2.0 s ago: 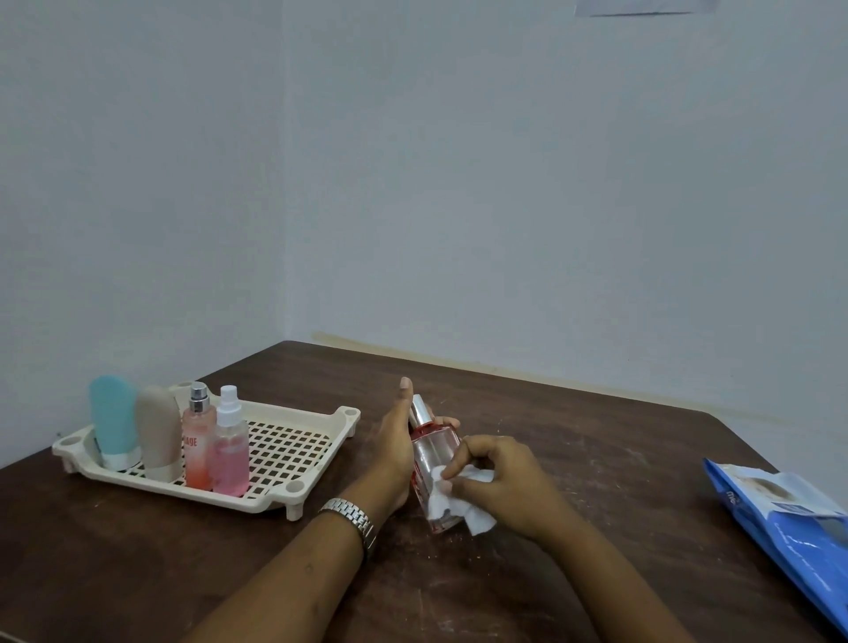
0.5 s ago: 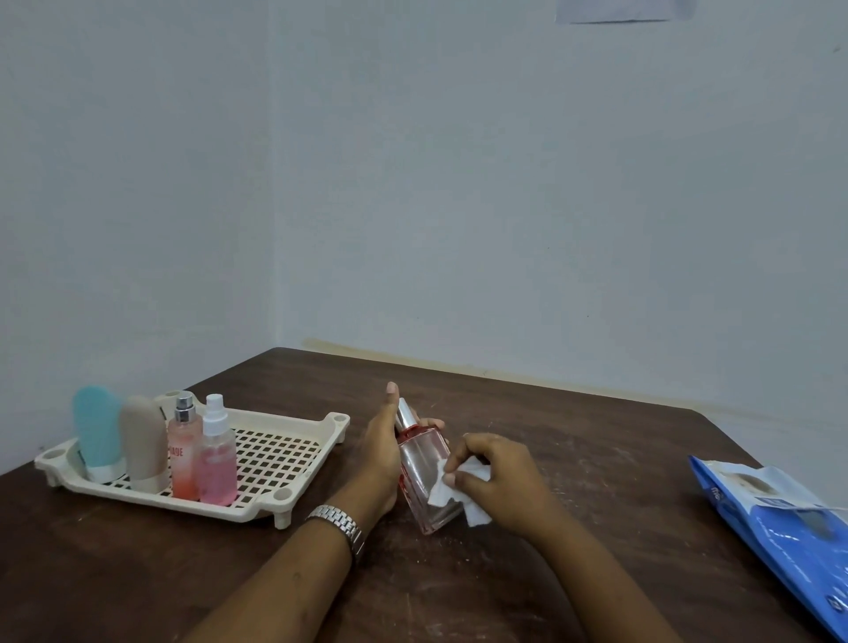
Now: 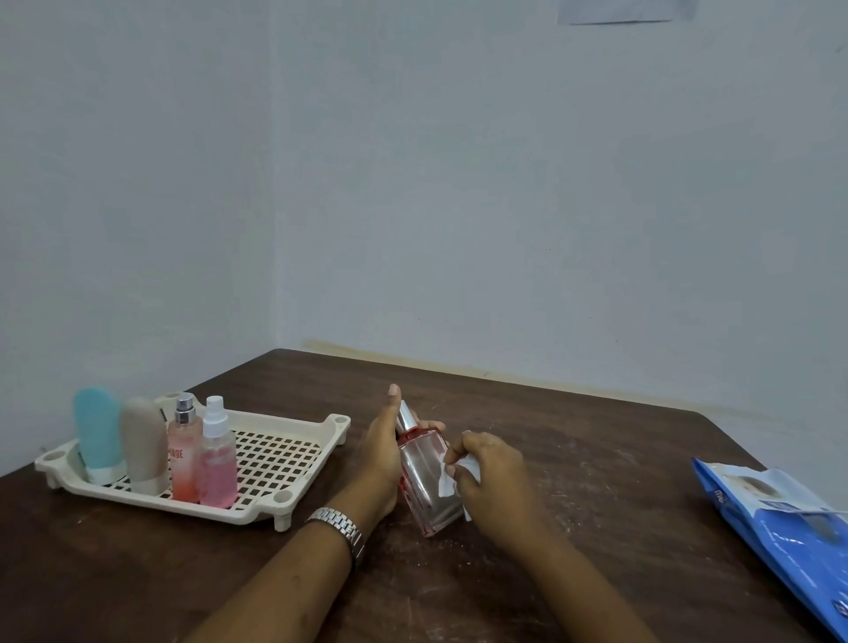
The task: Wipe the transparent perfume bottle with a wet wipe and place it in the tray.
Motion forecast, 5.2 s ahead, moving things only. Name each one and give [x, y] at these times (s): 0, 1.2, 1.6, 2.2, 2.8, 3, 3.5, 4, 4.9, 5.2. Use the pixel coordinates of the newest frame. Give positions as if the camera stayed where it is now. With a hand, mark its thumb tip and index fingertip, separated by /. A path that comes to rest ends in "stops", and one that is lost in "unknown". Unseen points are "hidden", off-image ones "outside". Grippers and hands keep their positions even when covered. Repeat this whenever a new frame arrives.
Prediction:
transparent perfume bottle: [428, 473] [478, 506] [476, 512] [475, 519] [476, 503] [475, 497] [441, 483] [439, 476] [430, 470] [420, 461]
white wet wipe: [457, 479] [468, 421] [486, 431] [482, 430] [473, 415] [465, 428] [447, 456] [451, 464] [472, 506] [452, 518]
left hand: [392, 382]/[438, 422] [505, 453]/[490, 415] [533, 478]/[483, 374] [526, 459]/[493, 404] [515, 439]/[487, 399] [510, 436]/[483, 404] [443, 399]/[444, 402] [416, 393]/[448, 402] [411, 393]/[428, 405] [404, 386]/[413, 403]
right hand: [447, 458]/[444, 463] [472, 408]/[467, 394] [460, 421]/[459, 405] [455, 417]/[461, 430] [485, 393]/[459, 414] [485, 396]/[461, 409] [451, 440]/[437, 420] [449, 435]/[439, 421] [456, 480]/[459, 481] [425, 492]/[426, 492]

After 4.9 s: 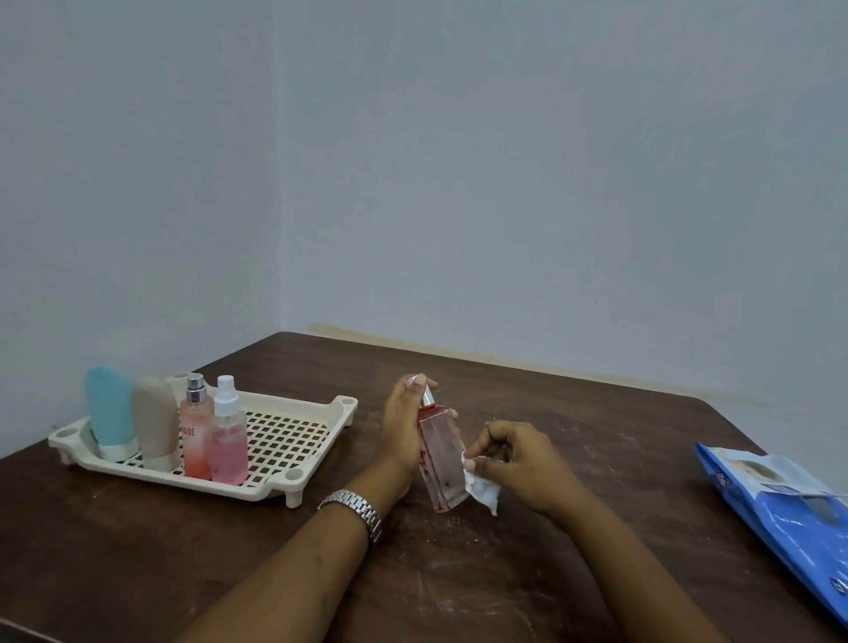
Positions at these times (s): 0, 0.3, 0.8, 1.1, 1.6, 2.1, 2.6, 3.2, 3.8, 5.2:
transparent perfume bottle: [439, 452] [429, 443] [419, 431] [419, 431] [424, 434] [427, 439] [426, 437] [420, 431] [457, 462] [458, 436]
white wet wipe: [481, 487] [462, 498] [446, 466] [442, 468] [452, 456] [467, 471] [464, 465] [434, 440] [460, 407] [503, 458]
left hand: [421, 376]/[437, 388] [413, 369]/[422, 386] [405, 369]/[417, 404] [410, 369]/[423, 405] [431, 383]/[427, 408] [421, 377]/[426, 407] [419, 380]/[428, 411] [422, 376]/[427, 407] [453, 395]/[460, 407] [485, 433]/[453, 415]
right hand: [465, 461]/[468, 463] [435, 473]/[436, 473] [414, 498]/[416, 449] [424, 487]/[411, 444] [423, 470]/[444, 454] [447, 481]/[469, 473] [436, 475]/[462, 466] [418, 453]/[420, 424] [476, 426]/[464, 404] [506, 449]/[501, 462]

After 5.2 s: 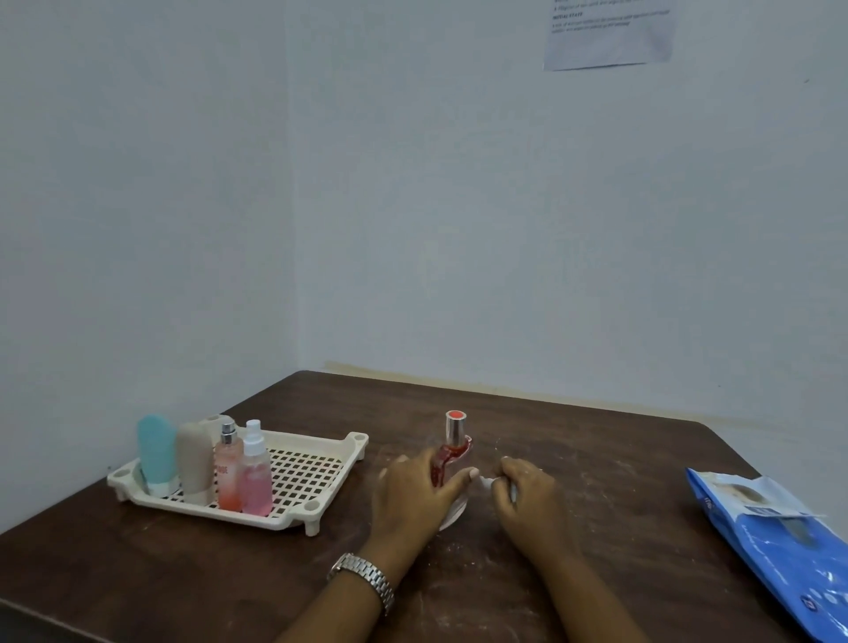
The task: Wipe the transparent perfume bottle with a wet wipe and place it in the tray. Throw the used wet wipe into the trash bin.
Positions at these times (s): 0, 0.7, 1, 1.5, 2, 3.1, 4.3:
transparent perfume bottle: [453, 467] [321, 425] [300, 431] [307, 450] [317, 447] stops
white wet wipe: [496, 485] [487, 497] [485, 500] [484, 498] [484, 500] [485, 501] outside
left hand: [476, 463]/[450, 447] [339, 421]/[324, 432] [315, 425]/[296, 442] [322, 446]/[297, 457] [324, 451]/[296, 446] [333, 490]/[300, 444] outside/[584, 642]
right hand: [498, 477]/[494, 490] [496, 490]/[493, 505] [495, 490]/[492, 508] [495, 490]/[492, 508] [492, 491]/[491, 509] [494, 492]/[489, 510] outside

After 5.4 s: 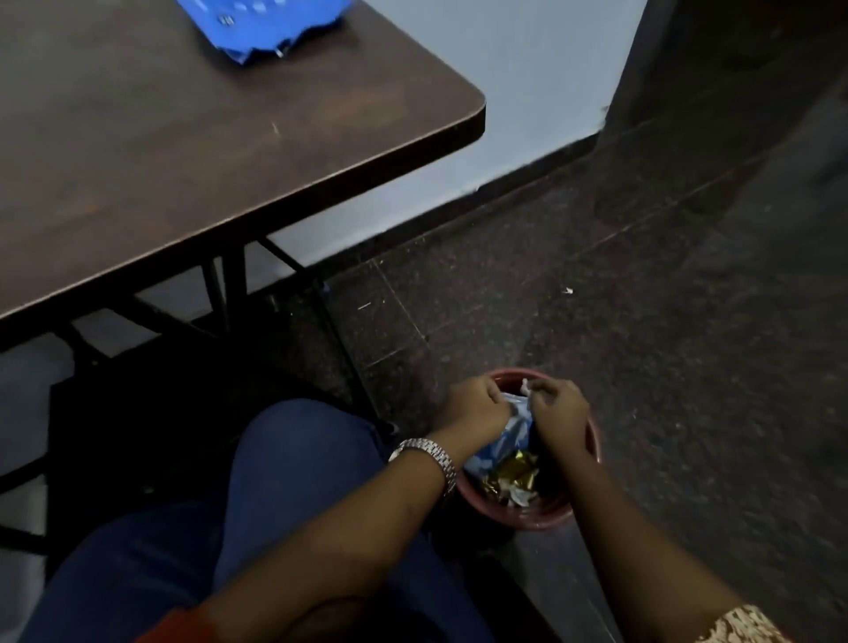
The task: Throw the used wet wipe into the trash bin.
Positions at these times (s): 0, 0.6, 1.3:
white wet wipe: [527, 390] [519, 441] [516, 485]
left hand: [499, 403]/[502, 410] [483, 429]/[489, 435] [485, 415]/[488, 423]
right hand: [537, 397]/[529, 388] [523, 443]/[517, 442] [511, 425]/[507, 430]

